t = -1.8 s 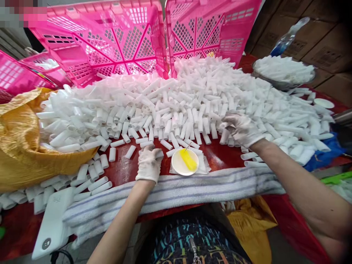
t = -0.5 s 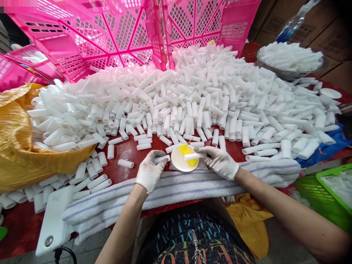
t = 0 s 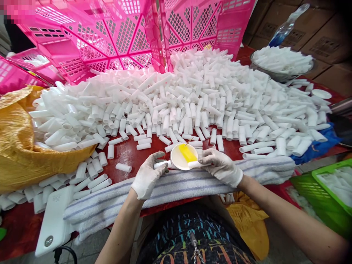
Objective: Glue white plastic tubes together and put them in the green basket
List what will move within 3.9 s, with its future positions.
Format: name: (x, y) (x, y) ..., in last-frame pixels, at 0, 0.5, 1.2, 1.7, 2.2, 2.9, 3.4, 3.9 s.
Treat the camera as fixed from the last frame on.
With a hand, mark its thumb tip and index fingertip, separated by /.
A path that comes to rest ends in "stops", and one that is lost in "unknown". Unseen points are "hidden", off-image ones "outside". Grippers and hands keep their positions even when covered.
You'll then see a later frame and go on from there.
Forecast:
white plastic tube: (162, 165) (183, 178) (187, 176) (232, 198) hidden hidden hidden hidden
white plastic tube: (195, 158) (197, 163) (198, 173) (245, 192) hidden hidden hidden hidden
white plastic tube: (124, 168) (124, 168) (124, 168) (124, 168) (140, 161) (160, 157) (159, 154) (164, 155)
white plastic tube: (220, 143) (220, 143) (220, 143) (220, 143) (208, 145) (191, 148) (192, 152) (194, 157)
left hand: (169, 163)/(163, 154) (191, 182)/(187, 164) (192, 169)/(191, 178) (185, 174)/(190, 170) (141, 162)/(141, 157) (159, 160)/(161, 152) (163, 155)/(161, 150) (169, 156)/(165, 152)

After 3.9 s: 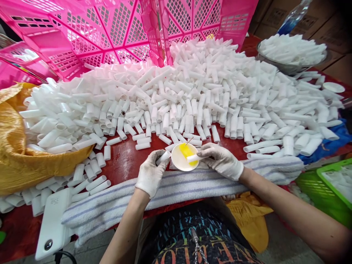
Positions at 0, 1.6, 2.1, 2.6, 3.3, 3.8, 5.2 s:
white plastic tube: (195, 158) (215, 184) hidden hidden hidden hidden hidden
white plastic tube: (143, 146) (143, 146) (146, 147) (160, 153) (166, 153) (166, 154) (195, 180)
white plastic tube: (215, 133) (215, 133) (215, 133) (225, 134) (194, 152) (195, 155) (205, 185)
right hand: (200, 160)/(198, 155) (220, 168)/(216, 182) unknown

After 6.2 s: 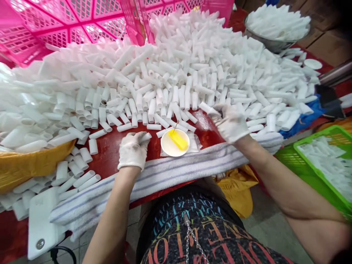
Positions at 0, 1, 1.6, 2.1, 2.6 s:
white plastic tube: (145, 137) (157, 144) (154, 148) (175, 159) (221, 162)
white plastic tube: hidden hidden (189, 148) (186, 155) (247, 168)
left hand: (148, 138)/(145, 133) (162, 143)/(159, 140) (162, 147)/(158, 143) (176, 150)/(180, 162) (225, 156)/(226, 156)

